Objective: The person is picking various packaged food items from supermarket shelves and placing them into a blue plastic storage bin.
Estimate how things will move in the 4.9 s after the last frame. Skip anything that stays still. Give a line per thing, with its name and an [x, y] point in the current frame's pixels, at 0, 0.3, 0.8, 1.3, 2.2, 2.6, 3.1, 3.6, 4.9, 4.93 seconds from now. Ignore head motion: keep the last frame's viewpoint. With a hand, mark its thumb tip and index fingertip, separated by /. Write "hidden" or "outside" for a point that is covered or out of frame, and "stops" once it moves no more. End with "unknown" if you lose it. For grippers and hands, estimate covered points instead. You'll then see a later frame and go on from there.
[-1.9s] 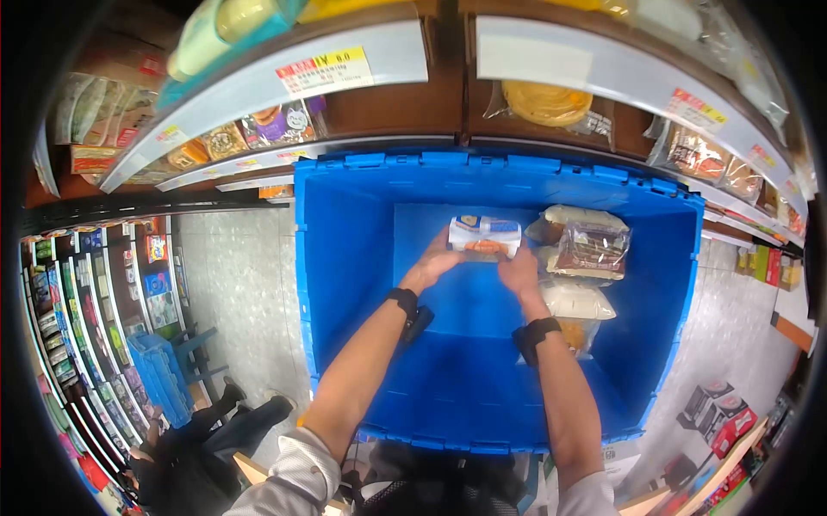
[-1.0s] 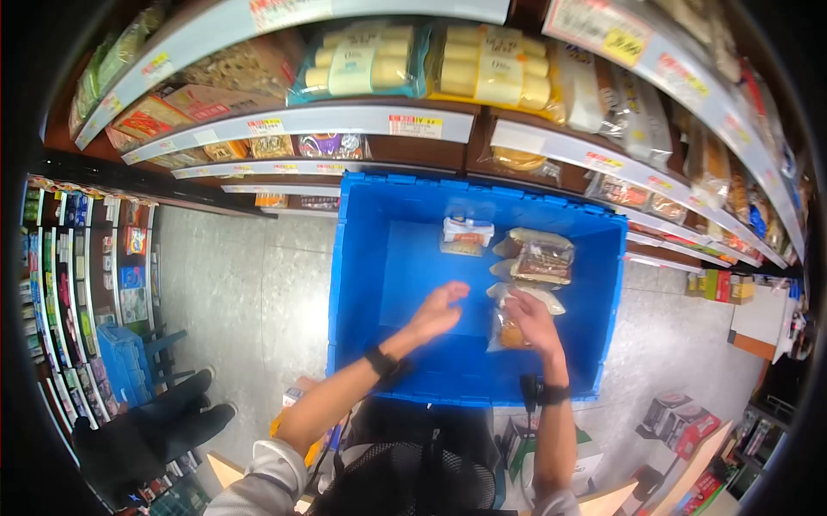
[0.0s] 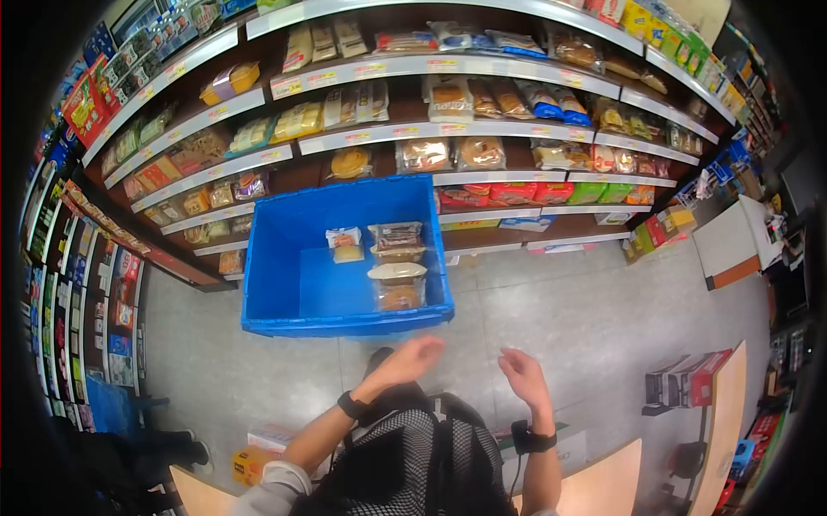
white packet of yellow cake: [550, 155] [550, 155] [550, 155] [550, 155] [559, 161] [562, 164] [560, 169] [569, 222] [477, 369] [467, 369]
left hand: [433, 359]/[442, 346] [501, 359]/[510, 348] [557, 271]/[560, 266] [579, 206]/[581, 202] [557, 150]/[550, 155] [561, 150]/[555, 149] [573, 174]/[560, 161] [574, 223]/[564, 203] [456, 395]/[449, 368] [443, 397]/[435, 369]
right hand: [503, 365]/[505, 354] [551, 379]/[550, 370] [605, 287]/[602, 284] [614, 217]/[610, 216] [577, 148]/[577, 161] [579, 146]/[575, 154] [586, 172]/[583, 176] [585, 231]/[583, 220] [481, 394]/[480, 373] [467, 396]/[466, 374]

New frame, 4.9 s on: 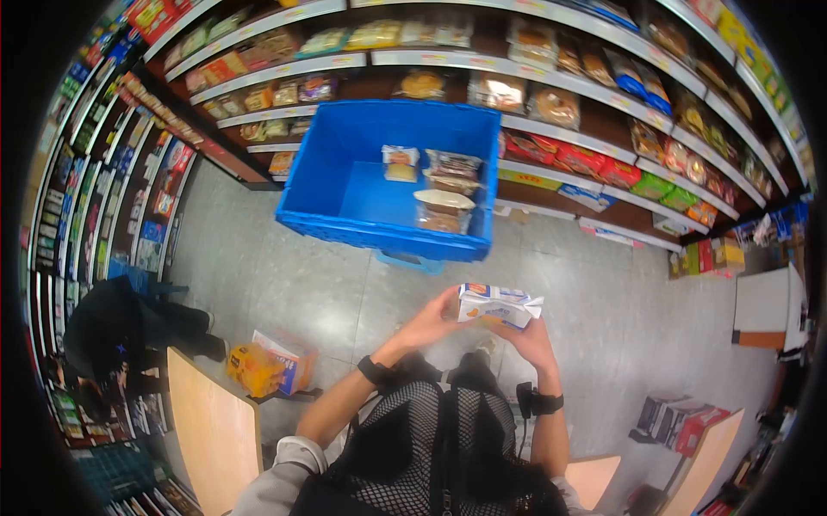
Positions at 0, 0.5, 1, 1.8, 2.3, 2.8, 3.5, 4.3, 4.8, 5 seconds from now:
white packet of yellow cake: [499, 306] [363, 249] [376, 161] [407, 168] [410, 166] [407, 174] stops
left hand: [468, 323]/[470, 292] [339, 265]/[343, 232] [361, 165]/[368, 149] [396, 167]/[397, 161] [389, 170]/[386, 165] [358, 156]/[365, 148] [344, 240]/[356, 228] [493, 297]/[498, 279] [576, 282]/[579, 270] [601, 249]/[603, 240]
right hand: [493, 329]/[498, 307] [363, 267]/[371, 246] [384, 164]/[396, 152] [411, 172]/[418, 170] [415, 164]/[428, 164] [410, 155]/[413, 149] [429, 276]/[439, 269] [583, 304]/[584, 294] [629, 317]/[627, 309] [646, 293]/[644, 288]

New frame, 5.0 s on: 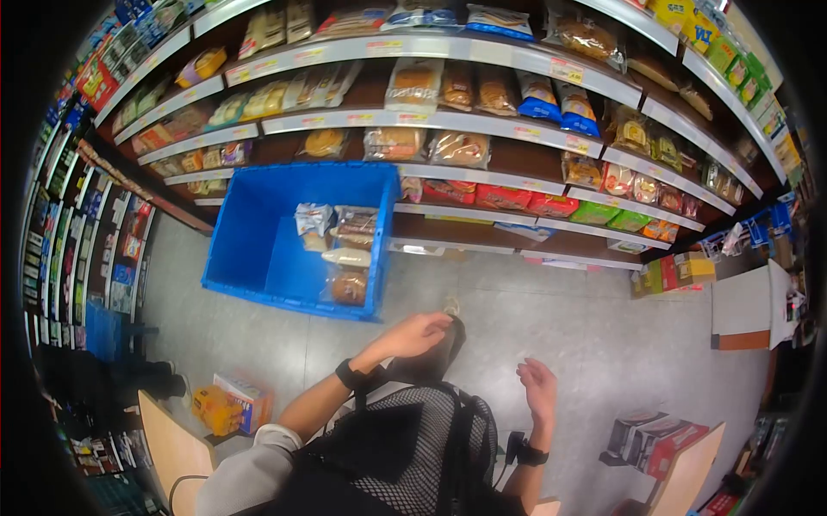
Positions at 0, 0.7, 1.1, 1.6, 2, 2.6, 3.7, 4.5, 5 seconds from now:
left hand: [438, 334]/[448, 320] [488, 201]/[493, 193] [488, 193]/[491, 183] [505, 214]/[505, 201] [531, 247]/[527, 232] [515, 341]/[513, 320] [227, 346]/[230, 330] [177, 214]/[185, 214] [182, 127]/[189, 128]
right hand: [522, 369]/[525, 360] [560, 225]/[560, 221] [557, 208]/[556, 205] [570, 221]/[568, 217] [580, 249]/[576, 244] [565, 317]/[561, 308] [264, 330]/[268, 321] [199, 217]/[209, 205] [177, 201]/[185, 195]

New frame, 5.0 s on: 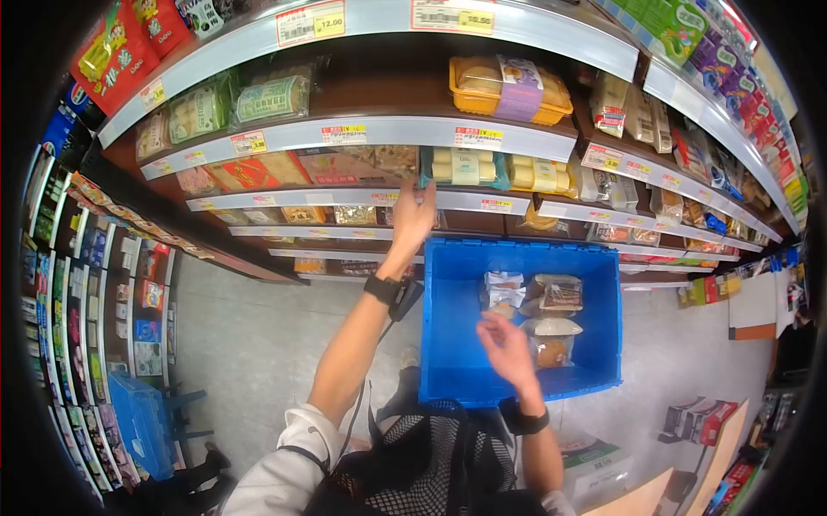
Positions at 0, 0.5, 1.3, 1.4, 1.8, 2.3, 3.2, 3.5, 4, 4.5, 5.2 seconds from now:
teal pack of pale cake rolls: [464, 168] [463, 172] [449, 351] [456, 358] [493, 357] [519, 343] [504, 337] [507, 336] [498, 343] [497, 338] [499, 325]
left hand: [434, 181]/[420, 179] [426, 183]/[430, 191] [450, 386]/[448, 383] [454, 389]/[454, 386] [476, 365]/[469, 366] [498, 351]/[489, 351] [495, 337]/[480, 328] [501, 315]/[490, 303] [487, 334]/[474, 332] [492, 331]/[483, 327] [505, 336]/[503, 331]
right hand: [475, 335]/[479, 319] [484, 281]/[491, 271] [491, 339]/[488, 345] [492, 346]/[490, 351] [512, 354]/[513, 363] [535, 341]/[536, 346] [509, 332]/[526, 313] [512, 319]/[523, 303] [511, 330]/[523, 317] [513, 328]/[529, 315] [522, 326]/[523, 317]

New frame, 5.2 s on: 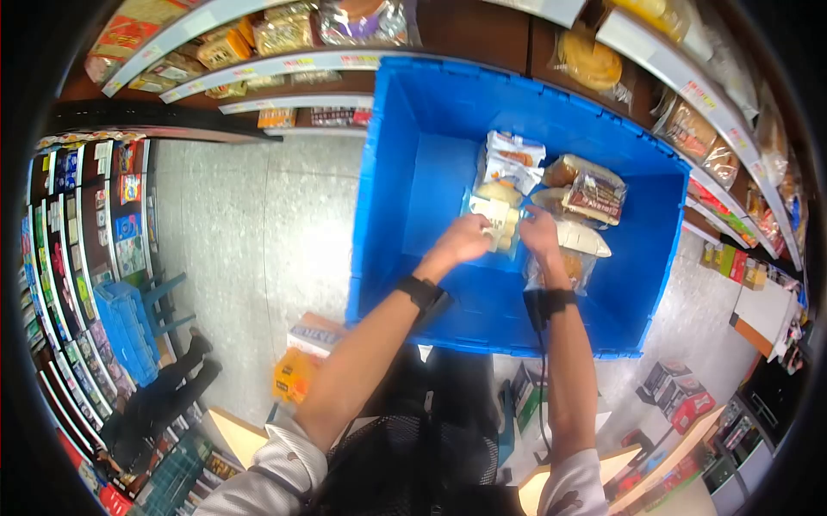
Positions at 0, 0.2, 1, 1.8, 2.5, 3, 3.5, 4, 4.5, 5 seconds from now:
purple-labelled pastry packet: [366, 19] [366, 19] [366, 19] [366, 19] [347, 37] [285, 209] [394, 289] [482, 261] [491, 248] [490, 232]
left hand: [493, 243]/[493, 233] [430, 304]/[442, 281] [174, 317]/[176, 302] [269, 54]/[284, 31] [287, 24]/[300, 9] [206, 276]/[206, 228] [301, 362]/[302, 318] [487, 300]/[472, 275] [505, 270]/[492, 247] [484, 253]/[474, 219]
right hand: [525, 230]/[530, 216] [504, 282]/[508, 264] [229, 312]/[244, 292] [355, 11]/outside [343, 5]/outside [239, 301]/[279, 248] [367, 388]/[400, 363] [525, 305]/[534, 289] [512, 285]/[516, 279] [500, 261]/[509, 248]

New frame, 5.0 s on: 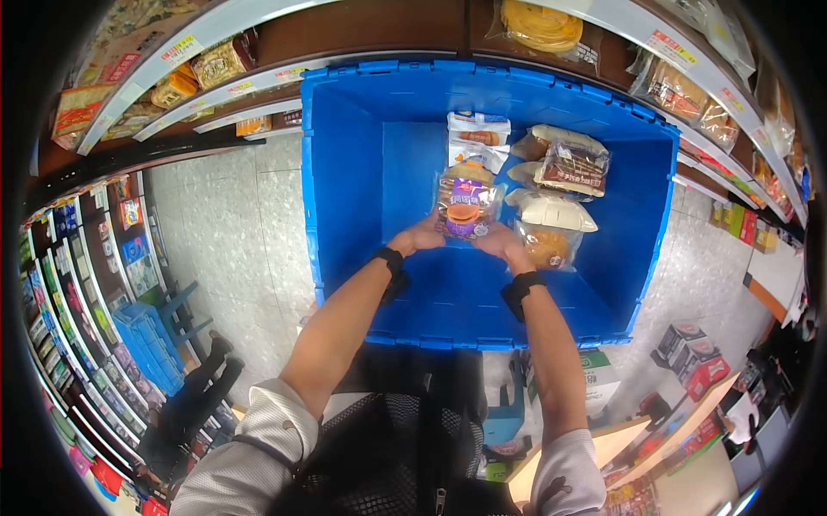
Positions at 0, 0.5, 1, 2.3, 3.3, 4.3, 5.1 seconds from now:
clear box of brown snack bars: [136, 128] [136, 128] [136, 128] [136, 128] [136, 128] [134, 130] [175, 249]
left hand: [443, 244]/[434, 205] [439, 260]/[439, 226] [400, 363]/[408, 334] [182, 373]/[178, 356] [104, 183]/[103, 162] [104, 158]/[102, 135] [143, 277]/[135, 257]
right hand: [470, 244]/[482, 227] [482, 242]/[499, 221] [471, 356]/[478, 327] [181, 383]/[180, 368] [99, 183]/[99, 153] [110, 139]/[114, 124] [154, 316]/[149, 293]

